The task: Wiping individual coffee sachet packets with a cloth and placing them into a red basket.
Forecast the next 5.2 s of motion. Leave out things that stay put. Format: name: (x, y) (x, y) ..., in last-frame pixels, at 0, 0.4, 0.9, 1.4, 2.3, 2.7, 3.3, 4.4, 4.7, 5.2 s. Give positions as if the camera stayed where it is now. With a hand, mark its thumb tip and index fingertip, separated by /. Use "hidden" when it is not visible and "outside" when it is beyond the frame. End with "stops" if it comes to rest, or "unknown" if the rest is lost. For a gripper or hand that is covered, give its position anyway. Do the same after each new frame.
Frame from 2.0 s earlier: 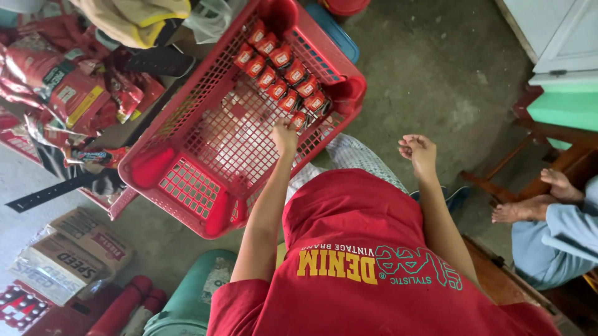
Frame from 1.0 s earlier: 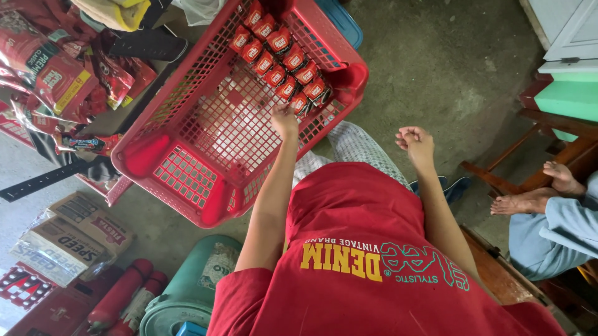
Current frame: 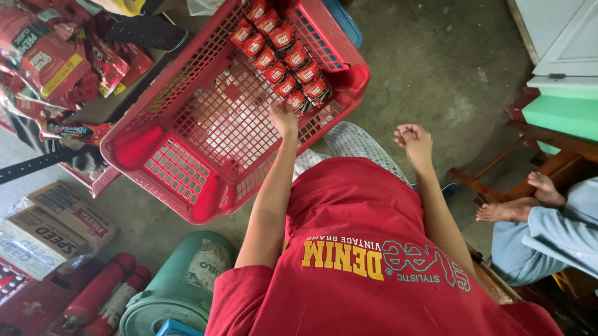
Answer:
beige cloth with yellow trim: (121, 5) (121, 5) (121, 5) (121, 5) (121, 5) (121, 5) (121, 5) (158, 329) (159, 314) outside
red coffee sachet: hidden hidden hidden hidden outside outside (233, 225) (200, 220) (231, 242) (168, 262)
left hand: (288, 101)/(282, 101) (306, 109)/(290, 107) (304, 113)/(296, 114) (235, 198)/(226, 198) (275, 243)/(269, 240) (254, 207)/(250, 201) (220, 207)/(226, 187) (185, 222)/(196, 202) (207, 230)/(214, 211) (164, 279)/(169, 253)
right hand: (403, 129)/(399, 128) (401, 125)/(398, 124) (399, 116)/(395, 117) outside outside outside (247, 260)/(248, 256) (177, 271)/(186, 259) (165, 268)/(169, 256) (162, 311)/(162, 300)

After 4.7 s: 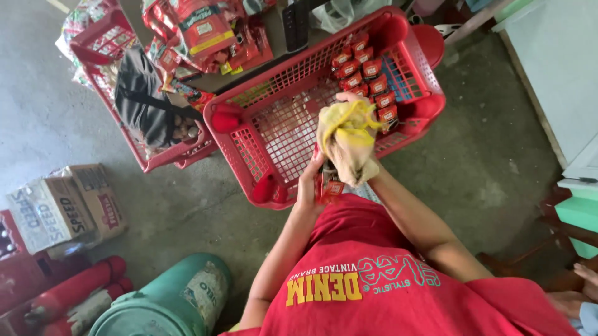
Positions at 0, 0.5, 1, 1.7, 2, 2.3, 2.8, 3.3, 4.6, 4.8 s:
beige cloth with yellow trim: (349, 137) (295, 178) (309, 159) (322, 125) (301, 158) (323, 126) (316, 150) (313, 147) (319, 121) (307, 135)
red coffee sachet: (329, 182) (307, 146) (300, 142) (312, 176) (286, 134) (329, 178) (319, 171) (311, 165) (316, 151) (312, 119)
left hand: (316, 158)/(319, 150) (301, 159)/(305, 142) (279, 141)/(297, 125) (299, 160)/(309, 150) (283, 139)/(289, 121) (325, 162)/(328, 145) (306, 151)/(319, 143) (301, 148)/(308, 143) (310, 157)/(307, 140) (293, 150)/(296, 138)
right hand: (315, 139)/(317, 134) (297, 185)/(300, 173) (297, 176)/(305, 168) (311, 142)/(317, 130) (293, 201)/(284, 183) (321, 125)/(323, 124) (302, 175)/(297, 153) (312, 178)/(319, 137) (322, 128)/(325, 123) (308, 147)/(307, 134)

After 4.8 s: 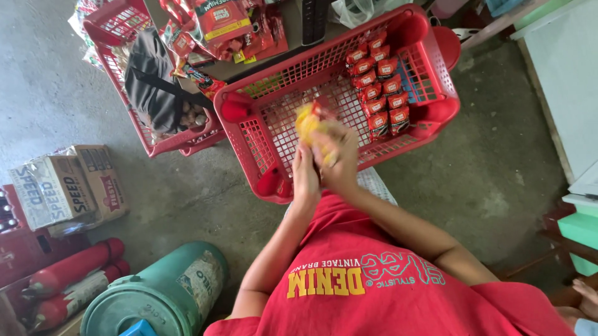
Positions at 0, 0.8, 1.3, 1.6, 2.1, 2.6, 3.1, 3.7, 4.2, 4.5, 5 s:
beige cloth with yellow trim: (313, 131) (335, 106) (335, 130) (363, 109) (321, 127) (322, 132) (308, 166) (308, 160) (323, 156) (330, 142) (295, 145)
red coffee sachet: (320, 114) (336, 139) (326, 149) (318, 152) (314, 157) (313, 163) (293, 141) (298, 139) (314, 180) (317, 169) (314, 124)
left hand: (300, 144)/(303, 133) (324, 155)/(331, 143) (345, 153)/(332, 145) (292, 130)/(314, 135) (295, 124)/(312, 138) (295, 125)/(311, 141) (272, 119)/(292, 131) (283, 128)/(301, 138) (306, 132)/(324, 139) (291, 148)/(309, 143) (295, 152)/(297, 135)
right hand: (316, 142)/(316, 128) (335, 107)/(337, 102) (330, 122)/(336, 134) (364, 97)/(362, 98) (317, 135)/(319, 126) (315, 139)/(315, 132) (298, 170)/(301, 162) (302, 168)/(306, 159) (332, 161)/(316, 125) (327, 143)/(322, 124) (296, 149)/(295, 144)

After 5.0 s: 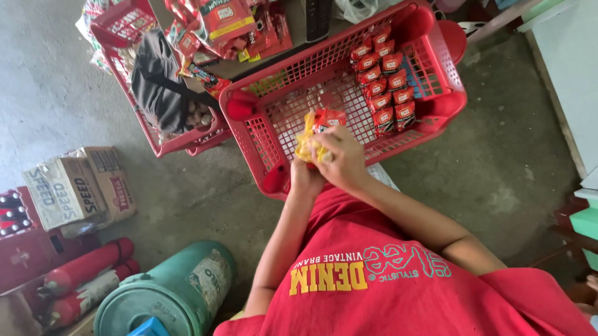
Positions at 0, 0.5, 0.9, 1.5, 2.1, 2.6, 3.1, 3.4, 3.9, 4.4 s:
beige cloth with yellow trim: (311, 142) (372, 66) outside hidden hidden hidden hidden hidden hidden hidden
red coffee sachet: (328, 121) (335, 152) (334, 145) (353, 145) (378, 158) (378, 161) (378, 160) (336, 161) (364, 138) (362, 139)
left hand: (309, 150)/(310, 133) (324, 154)/(321, 126) (311, 151)/(316, 122) (351, 151)/(337, 127) (393, 168)/(380, 151) (378, 164)/(375, 158) (376, 167)/(372, 163) (307, 170)/(299, 150) (360, 142)/(348, 126) (343, 140)/(341, 126)
right hand: (312, 145)/(311, 140) (363, 52)/(371, 44) outside (359, 158)/(350, 132) (392, 176)/(381, 150) (392, 167)/(390, 148) (394, 154)/(402, 140) (432, 85)/(430, 91) (370, 138)/(367, 102) (373, 122)/(370, 111)

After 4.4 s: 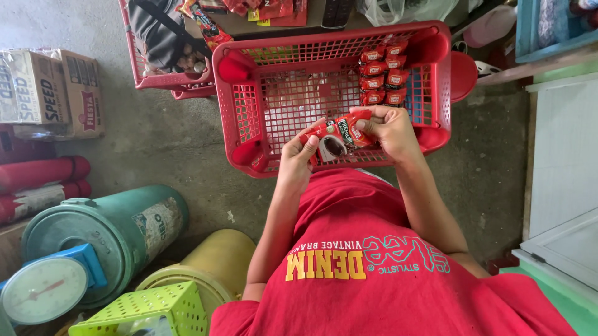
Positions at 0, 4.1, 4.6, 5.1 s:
red coffee sachet: (338, 137) (349, 53) stops
left hand: (319, 132)/(323, 117) (363, 142)/(350, 120) (348, 160)/(331, 148) (335, 156)/(321, 139)

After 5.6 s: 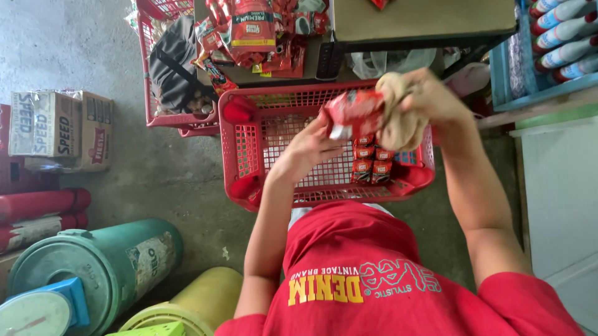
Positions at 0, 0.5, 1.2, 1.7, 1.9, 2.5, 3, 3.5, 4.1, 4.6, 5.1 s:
beige cloth with yellow trim: (401, 112) (323, 144) (350, 106) (344, 130) (334, 145) (344, 147) (347, 155) (367, 138) (380, 129) (380, 132) (405, 139)
red coffee sachet: (354, 114) (313, 128) (323, 140) (322, 153) (326, 146) (337, 128) (336, 142) (334, 156) (348, 152) (339, 149) (348, 149)
left hand: (315, 143)/(331, 113) (325, 151)/(331, 156) (328, 158)/(326, 174) (316, 161)/(321, 128) (318, 166)/(323, 127) (319, 167)/(319, 126) (325, 172)/(328, 125) (335, 168)/(336, 138) (342, 176)/(346, 146) (338, 173)/(335, 145) (307, 149)/(332, 138)
right hand: (389, 117)/(386, 103) (306, 159)/(315, 144) (342, 107)/(347, 98) (336, 133)/(342, 121) (326, 152)/(322, 139) (333, 150)/(345, 138) (335, 169)/(341, 157) (354, 143)/(364, 134) (365, 146)/(370, 140) (355, 149)/(371, 122) (378, 146)/(400, 125)

